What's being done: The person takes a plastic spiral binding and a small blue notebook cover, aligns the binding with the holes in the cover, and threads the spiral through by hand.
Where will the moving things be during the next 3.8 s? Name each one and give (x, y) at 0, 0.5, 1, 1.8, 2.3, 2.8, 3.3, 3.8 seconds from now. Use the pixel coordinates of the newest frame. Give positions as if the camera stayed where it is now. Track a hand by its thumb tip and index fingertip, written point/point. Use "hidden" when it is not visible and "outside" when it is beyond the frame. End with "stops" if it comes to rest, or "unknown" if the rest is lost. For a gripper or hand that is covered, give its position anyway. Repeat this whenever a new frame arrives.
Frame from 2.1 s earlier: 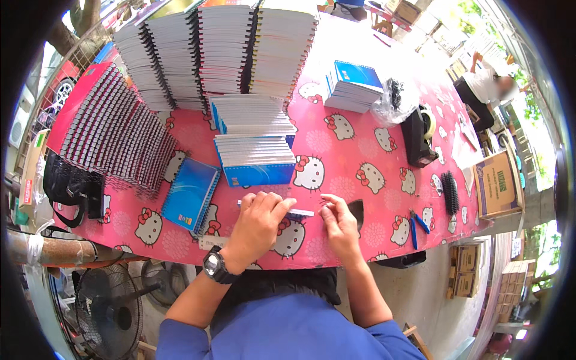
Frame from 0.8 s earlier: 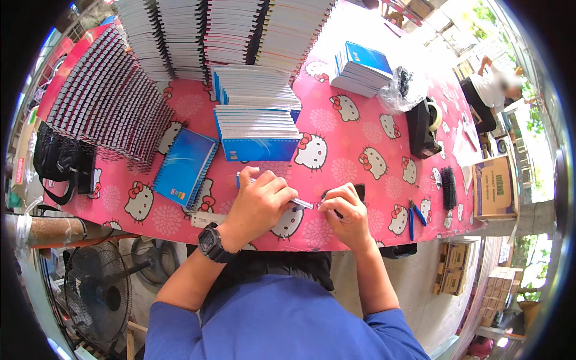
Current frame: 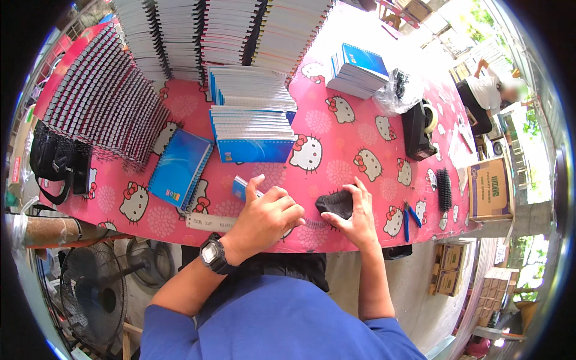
black curved rubber pad: (335, 204) (327, 212) (314, 210) (282, 209) (314, 195) stops
small blue notebook: (261, 200) (276, 218) (276, 219) (261, 205) (289, 212) (288, 230) (187, 181) (178, 171)
black plastic spiral coil: (317, 224) (319, 239) (316, 245) (296, 229) (305, 209) (285, 219) (197, 184) hidden
left hand: (300, 224)/(301, 207) (286, 229)/(285, 224) (289, 227)/(292, 203) (275, 217)/(255, 195) (291, 214)/(281, 200) (284, 224)/(277, 214) (192, 138)/(187, 141) (255, 146)/(262, 134)
right hand: (323, 216)/(347, 187) (333, 234)/(326, 205) (319, 230)/(309, 212) (294, 228)/(283, 205) (290, 217)/(300, 196) (285, 225)/(295, 214) (301, 206)/(310, 166) (324, 182)/(331, 168)

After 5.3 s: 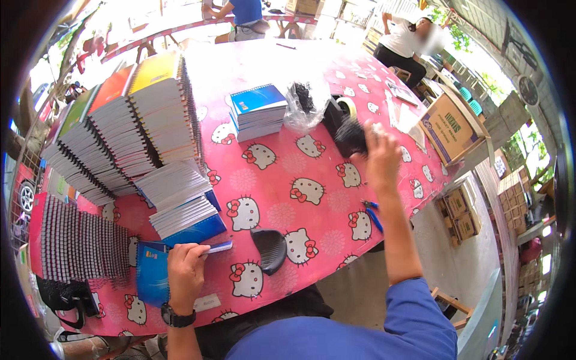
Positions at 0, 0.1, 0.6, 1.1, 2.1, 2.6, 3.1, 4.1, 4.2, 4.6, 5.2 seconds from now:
black curved rubber pad: (270, 249) (270, 249) (270, 249) (270, 249) (270, 249) (270, 249) (272, 248) (258, 255) (254, 263) (261, 264) (267, 267)
bundle of black spiral coils: (354, 138) (337, 165) (334, 173) (323, 184) stops
small blue notebook: (205, 249) (207, 248) (218, 265) (219, 265) (229, 272) (223, 273) (219, 276) (226, 293) (234, 300) (232, 293) (233, 285)
black plastic spiral coil: hidden hidden hidden hidden (277, 258) (270, 267) (279, 276) hidden hidden hidden (285, 291)
left hand: (205, 256)/(206, 250) (206, 256)/(208, 249) (223, 267)/(224, 261) (224, 267)/(223, 260) (243, 274)/(239, 267) (250, 272)/(247, 264) (263, 281)/(255, 271) (197, 294)/(180, 264) (226, 321)/(222, 291) (232, 309)/(237, 300) (249, 289)/(235, 280)
right hand: (356, 155)/(370, 123) (329, 185)/(342, 155) (325, 193)/(335, 173) (324, 180)/(330, 172) (276, 259)/(267, 253) (267, 269)/(248, 244) (290, 266)/(262, 246) (274, 267)/(260, 249) (270, 278)/(254, 254) (280, 271)/(261, 260) (279, 276)/(268, 259)

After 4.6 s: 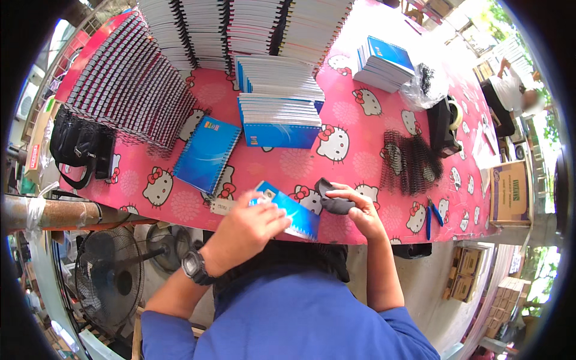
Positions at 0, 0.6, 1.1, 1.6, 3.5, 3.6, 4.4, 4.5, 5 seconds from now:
black curved rubber pad: (334, 198) (342, 203) (330, 214) (301, 202) (326, 176) (330, 170) (355, 157) stops
small blue notebook: (288, 212) (292, 205) (283, 200) (283, 192) (205, 150) stops
small blue notebook: hidden hidden hidden hidden hidden hidden (286, 160) (289, 179) (282, 195)
black plastic spiral coil: hidden (339, 237) (306, 213) (314, 214) (225, 155) stops
left hand: (274, 230)/(285, 223) (301, 217)/(295, 201) (300, 209)/(278, 167) (298, 209)/(278, 184) (192, 170)/(176, 162) (194, 171)/(176, 163) (261, 166)/(245, 138) (269, 181)/(256, 154) (262, 189)/(261, 184)
right hand: (349, 214)/(328, 195) (343, 219)/(339, 197) (349, 236)/(327, 209) (317, 219)/(310, 194) (329, 183)/(334, 155) (332, 176)/(338, 151) (309, 167)/(310, 159) (310, 177)/(312, 168) (312, 183)/(312, 176)

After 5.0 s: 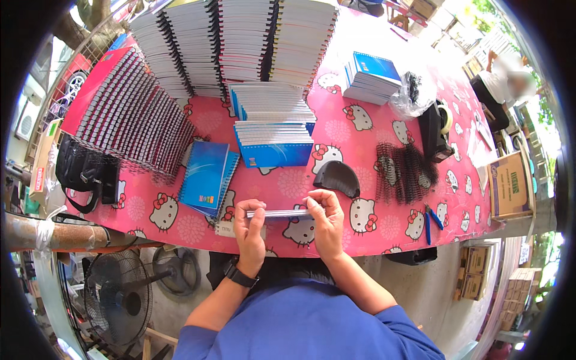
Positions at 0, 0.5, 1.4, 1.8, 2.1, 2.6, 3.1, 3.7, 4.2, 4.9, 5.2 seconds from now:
black curved rubber pad: (337, 178) (337, 178) (337, 178) (337, 178) (337, 178) (337, 178) (337, 178) (333, 187) (366, 220) (330, 235) (319, 223)
black plastic spiral coil: hidden hidden (392, 170) (344, 188) (333, 198) (335, 213) (332, 223) (327, 244) (327, 248) (330, 246) (318, 231)
left hand: (263, 210)/(261, 205) (274, 218)/(259, 207) (299, 219)/(314, 209) (301, 218)/(315, 208) (302, 218)/(313, 209) (307, 219)/(317, 212) (317, 230)/(318, 219) (314, 237)/(309, 231) (295, 234)/(290, 225) (298, 233)/(302, 201) (296, 221)/(273, 187)
right hand: (309, 201)/(309, 195) (297, 218)/(302, 205) (394, 157)/(395, 156) (346, 188)/(346, 179) (327, 201)/(326, 188) (330, 218)/(328, 209) (330, 214)/(325, 193) (319, 209)/(314, 177) (351, 230)/(333, 218) (325, 233)/(316, 218) (326, 223)/(318, 210)

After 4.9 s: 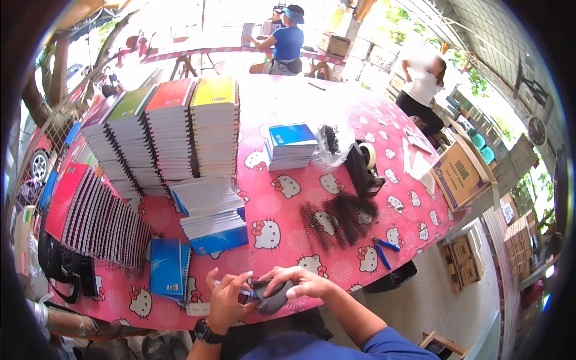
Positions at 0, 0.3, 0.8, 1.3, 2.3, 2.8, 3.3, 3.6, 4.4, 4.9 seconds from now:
black curved rubber pad: (273, 296) (265, 289) (247, 271) (252, 259) (252, 259) (252, 259) (268, 261) (274, 212) (281, 217) (281, 217)
small blue notebook: (241, 291) (234, 287) (251, 290) (259, 289) (254, 298) (202, 296) (173, 276) (166, 276) stops
black plastic spiral coil: (286, 304) (270, 295) (267, 291) (263, 279) (253, 291) (212, 289) (190, 276) (184, 276) hidden hidden
left hand: (257, 301)/(249, 275) (251, 291)/(224, 268) (255, 294)/(236, 282) (257, 287)/(244, 277) (253, 293)/(247, 288) (192, 277)/(186, 270) (198, 274)/(173, 243) (190, 270)/(176, 249) (216, 274)/(201, 255) (229, 279)/(213, 260)
right hand: (276, 295)/(266, 285) (275, 287)/(267, 278) (262, 284)/(255, 273) (260, 289)/(255, 266) (248, 294)/(255, 285) (237, 294)/(234, 255) (274, 260)/(275, 246) (262, 226)/(266, 208) (242, 261)/(241, 255) (245, 262)/(246, 254)

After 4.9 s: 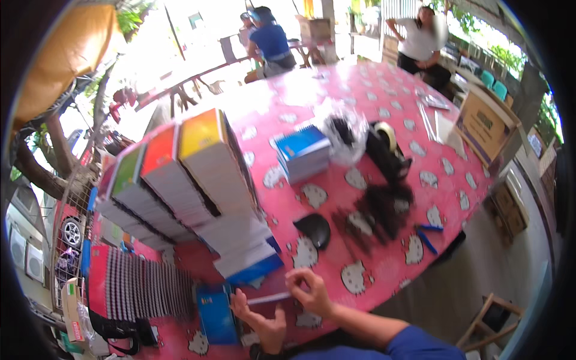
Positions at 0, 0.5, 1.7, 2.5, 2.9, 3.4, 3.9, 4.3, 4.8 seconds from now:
black curved rubber pad: (314, 229) (314, 229) (314, 229) (314, 229) (314, 229) (306, 244) (309, 253) stops
small blue notebook: (267, 300) (282, 293) (281, 298) (280, 303) (281, 311) (286, 313) (281, 309) (284, 311) (287, 312)
black plastic spiral coil: hidden (344, 217) (324, 276) (326, 286) (319, 301) (334, 307) (341, 313) (331, 301) (336, 307)
left hand: (277, 305)/(256, 292) (288, 295)/(293, 288) (297, 296)/(301, 287) (301, 297)/(304, 292) (312, 310)/(308, 301) (322, 314)/(315, 308) (320, 314)/(316, 307) (313, 311)/(309, 300) (314, 316)/(310, 311)
right hand: (288, 285)/(288, 277) (343, 221)/(350, 217) (320, 279)/(312, 271) (320, 290)/(313, 286) (324, 303)/(313, 289) (308, 260)/(299, 223) (316, 272)/(310, 245) (326, 305)/(326, 293) (320, 287)/(314, 255)

